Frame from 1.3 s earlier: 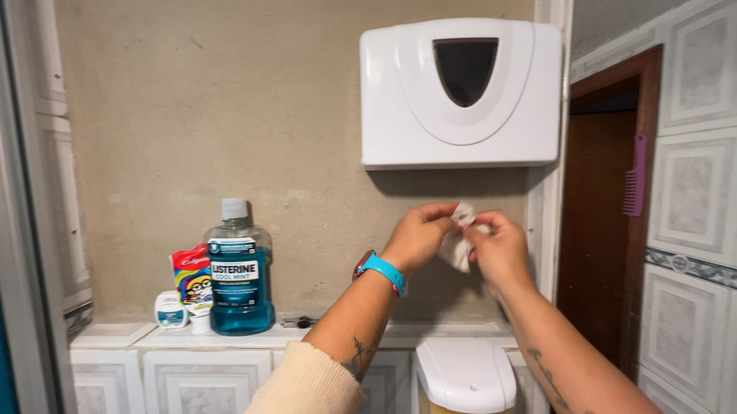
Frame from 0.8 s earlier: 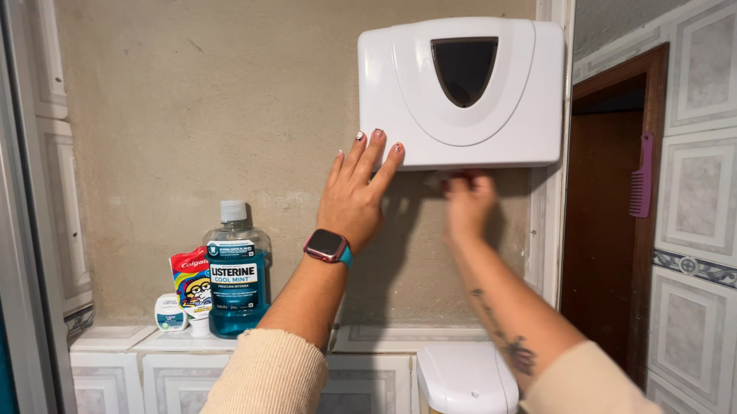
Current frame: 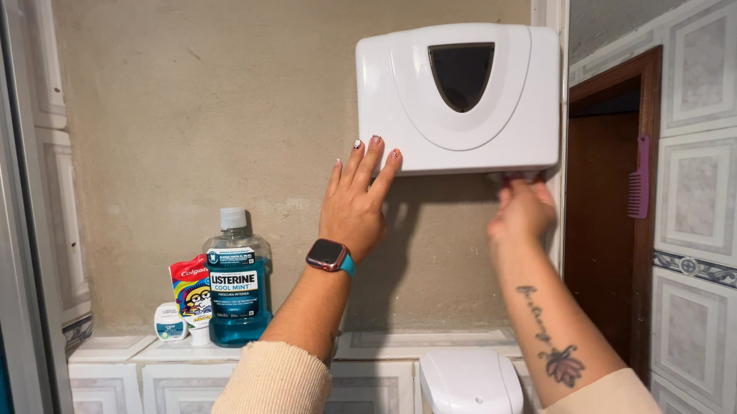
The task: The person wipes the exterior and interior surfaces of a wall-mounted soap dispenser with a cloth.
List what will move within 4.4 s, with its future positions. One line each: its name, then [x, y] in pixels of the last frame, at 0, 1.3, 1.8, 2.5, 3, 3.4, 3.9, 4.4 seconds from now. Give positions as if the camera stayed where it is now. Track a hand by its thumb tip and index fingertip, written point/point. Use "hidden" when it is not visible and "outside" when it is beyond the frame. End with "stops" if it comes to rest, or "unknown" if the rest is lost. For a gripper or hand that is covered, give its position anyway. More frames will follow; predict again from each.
crumpled white cloth: [507, 178] [490, 189] [458, 211] [495, 180] [457, 179] [429, 178] [511, 196] [538, 213]
left hand: [369, 194]/[398, 153] [371, 220]/[397, 159] [371, 222]/[395, 156] [360, 213]/[370, 136] [347, 205]/[372, 142] [350, 201]/[368, 142] [363, 210]/[349, 141] [384, 198]/[352, 146]
right hand: [512, 181]/[521, 179] [508, 190]/[513, 185] [472, 201]/[482, 196] [503, 176]/[517, 173] [373, 188]/[368, 185] [436, 194]/[436, 198] [519, 203]/[520, 195] [552, 193]/[556, 147]

